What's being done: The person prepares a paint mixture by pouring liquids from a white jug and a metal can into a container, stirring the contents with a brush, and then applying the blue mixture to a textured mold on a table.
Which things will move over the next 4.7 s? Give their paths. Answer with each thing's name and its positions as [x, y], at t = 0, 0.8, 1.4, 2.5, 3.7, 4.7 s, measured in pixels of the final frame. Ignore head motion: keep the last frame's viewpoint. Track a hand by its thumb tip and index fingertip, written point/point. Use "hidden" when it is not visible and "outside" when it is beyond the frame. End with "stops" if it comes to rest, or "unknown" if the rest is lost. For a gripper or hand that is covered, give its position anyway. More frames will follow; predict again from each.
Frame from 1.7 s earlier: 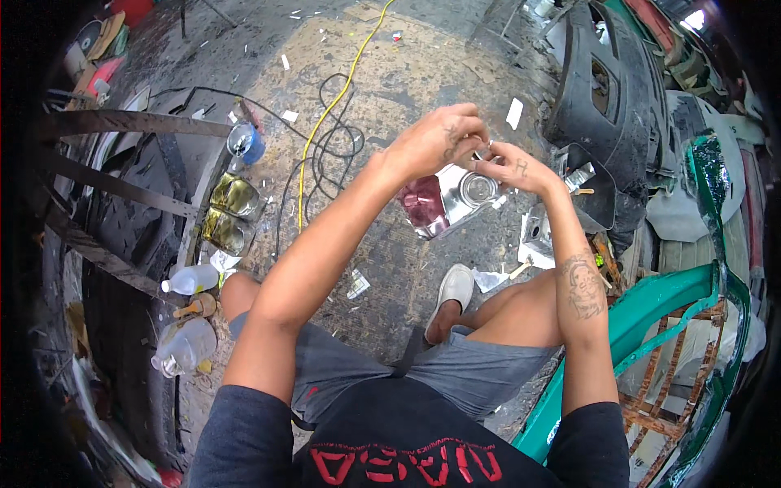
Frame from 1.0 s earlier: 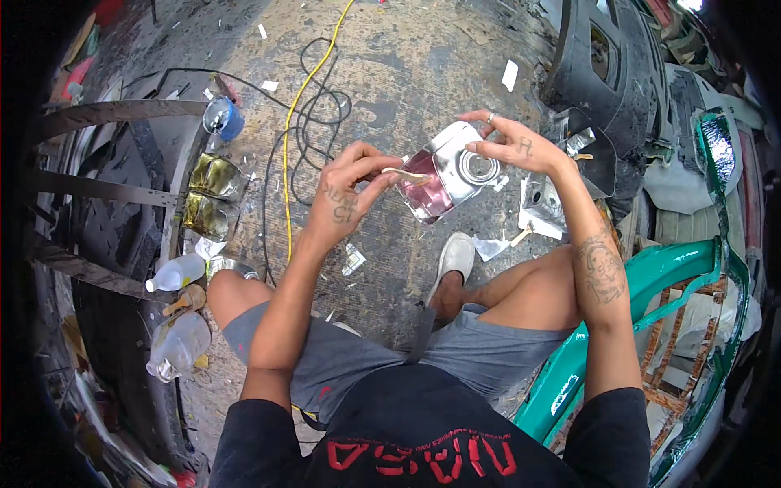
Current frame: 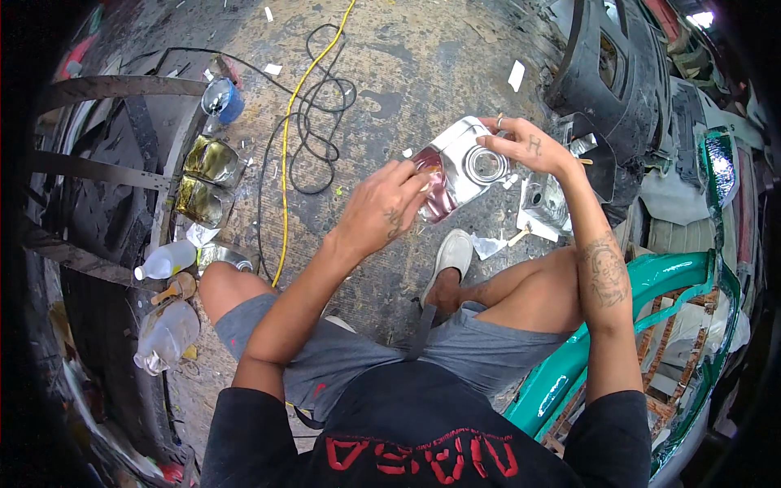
left hand: [424, 196]/[431, 181] [417, 181]/[421, 172] [423, 188]/[428, 179] [429, 204]/[440, 195] [422, 197]/[441, 179] [419, 192]/[421, 184]
right hand: [483, 144]/[480, 129] [486, 140]/[491, 133] [488, 144]/[494, 140] [487, 147]/[491, 138] stops

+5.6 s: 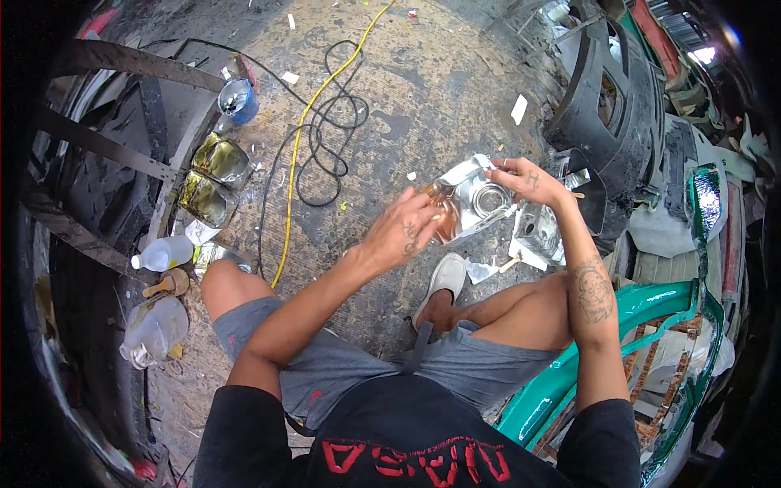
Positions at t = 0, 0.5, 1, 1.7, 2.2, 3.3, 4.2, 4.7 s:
cut-open metal mixing can: [470, 199] [475, 198] [471, 199] [455, 203] [462, 204] [458, 201] [456, 203] [452, 206]
thin wooden stir stick: [442, 207] [452, 214] [446, 224] [441, 214] [436, 222] [429, 207] [427, 214] [427, 214]
right hand: [490, 175]/[492, 169] [494, 174]/[496, 170] [491, 176]/[492, 169] [479, 181]/[476, 176] [477, 182]/[480, 172] [475, 180]/[478, 165] [474, 181]/[474, 164] [473, 183]/[471, 166]

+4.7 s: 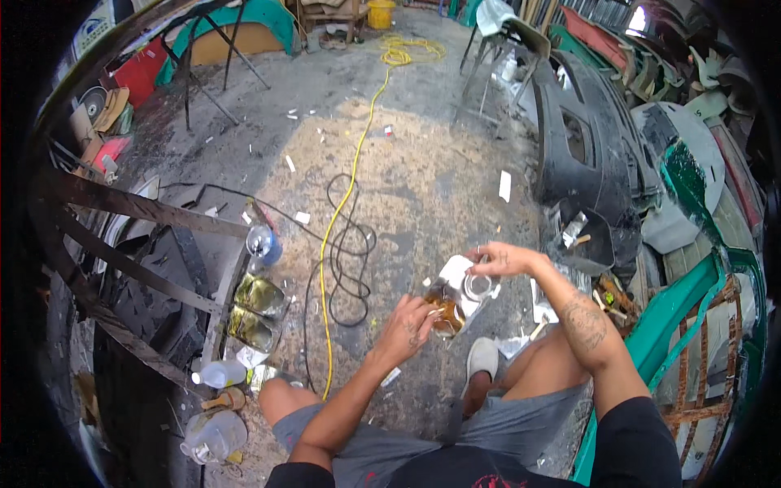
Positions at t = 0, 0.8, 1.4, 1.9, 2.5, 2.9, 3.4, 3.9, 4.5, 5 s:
cut-open metal mixing can: [459, 296] [426, 295] [451, 323] [536, 421] hidden [688, 35] outside outside outside outside
thin wooden stir stick: [437, 310] [417, 308] [439, 353] outside hidden hidden outside outside outside outside
left hand: [432, 315]/[437, 306] [407, 318]/[409, 309] [446, 366]/[442, 352] outside unknown
right hand: [469, 272]/[466, 257] [433, 275]/[427, 261] [472, 300]/[467, 278] [614, 358]/[573, 292] unknown

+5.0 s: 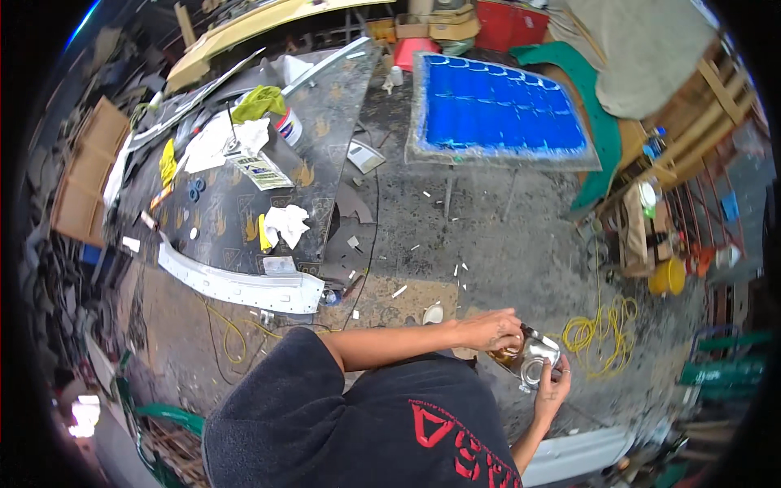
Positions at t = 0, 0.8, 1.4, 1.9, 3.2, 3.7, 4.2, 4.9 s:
cut-open metal mixing can: [525, 355] [424, 193] [332, 186] [312, 186] [306, 185] stops
thin wooden stir stick: [438, 349] [415, 206] [328, 200] [301, 197] [308, 203] [314, 202] [308, 205] [301, 205]
left hand: [515, 342]/[516, 338] [419, 206]/[416, 204] [325, 205]/[325, 203] [304, 204]/[302, 202] [313, 209]/[308, 207] [319, 208]/[313, 204] [312, 211]/[307, 209] [301, 209]/[305, 211]
right hand: [546, 362]/[561, 357] [428, 167]/[421, 150] [324, 163]/[325, 146] [304, 175]/[304, 163] [301, 177]/[293, 171] [308, 174]/[300, 169] [307, 176]/[304, 166] [306, 180]/[305, 165]

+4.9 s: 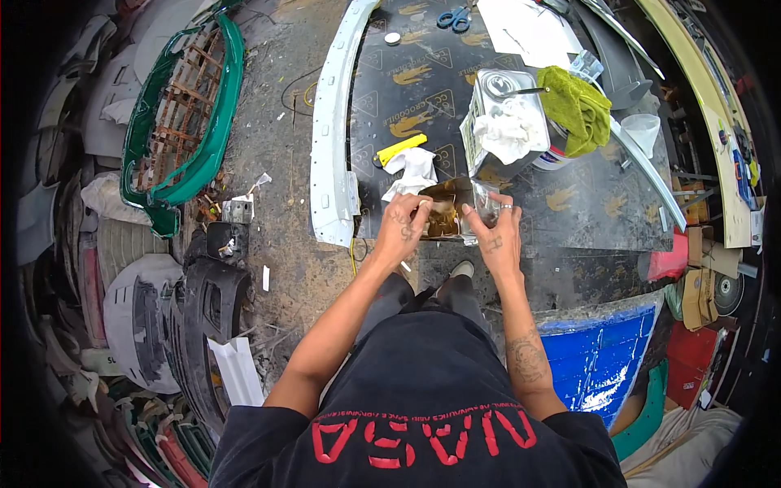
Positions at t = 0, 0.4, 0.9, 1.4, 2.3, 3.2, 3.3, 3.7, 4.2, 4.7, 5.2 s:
thin wooden stir stick: [437, 203] [435, 215] [439, 203] [435, 212] [439, 205] [431, 203] [435, 219] [439, 204] [439, 219] [433, 205] [434, 214]

